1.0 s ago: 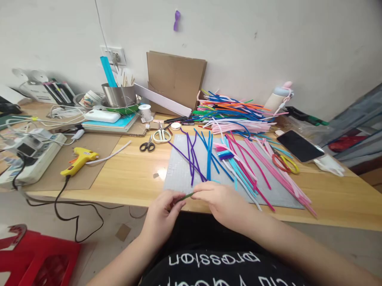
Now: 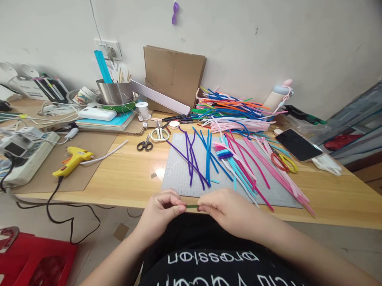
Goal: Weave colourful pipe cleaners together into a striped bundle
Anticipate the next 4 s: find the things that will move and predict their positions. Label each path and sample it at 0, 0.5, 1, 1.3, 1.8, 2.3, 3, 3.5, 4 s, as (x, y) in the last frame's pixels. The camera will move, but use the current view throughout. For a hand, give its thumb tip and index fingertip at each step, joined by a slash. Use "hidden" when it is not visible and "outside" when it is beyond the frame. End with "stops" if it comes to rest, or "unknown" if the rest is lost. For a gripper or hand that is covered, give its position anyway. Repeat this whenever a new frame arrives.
dark green pipe cleaner: (192, 207) (198, 216) (192, 210) (189, 213) (176, 190) (174, 191) (180, 191) (179, 191) (192, 186)
left hand: (187, 207)/(184, 210) (189, 215)/(186, 217) (188, 210)/(187, 210) (185, 213)/(185, 219) (153, 199)/(157, 194) (162, 202)/(165, 189) (162, 202)/(166, 190) (162, 202)/(166, 189) (163, 199)/(165, 183)
right hand: (203, 207)/(208, 220) (210, 222)/(202, 217) (199, 214)/(205, 222) (196, 214)/(199, 223) (183, 190)/(181, 195) (181, 191)/(180, 197) (190, 192)/(187, 194) (188, 194)/(186, 193) (201, 188)/(201, 189)

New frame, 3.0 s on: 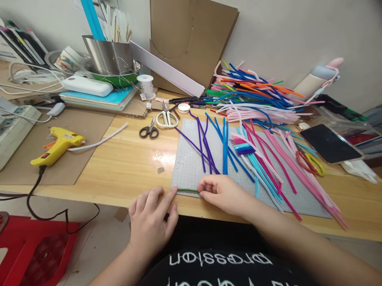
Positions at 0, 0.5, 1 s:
dark green pipe cleaner: (193, 191) (192, 191) (213, 190)
right hand: (205, 194)/(201, 195) (202, 195)/(200, 194) (225, 194)/(226, 196)

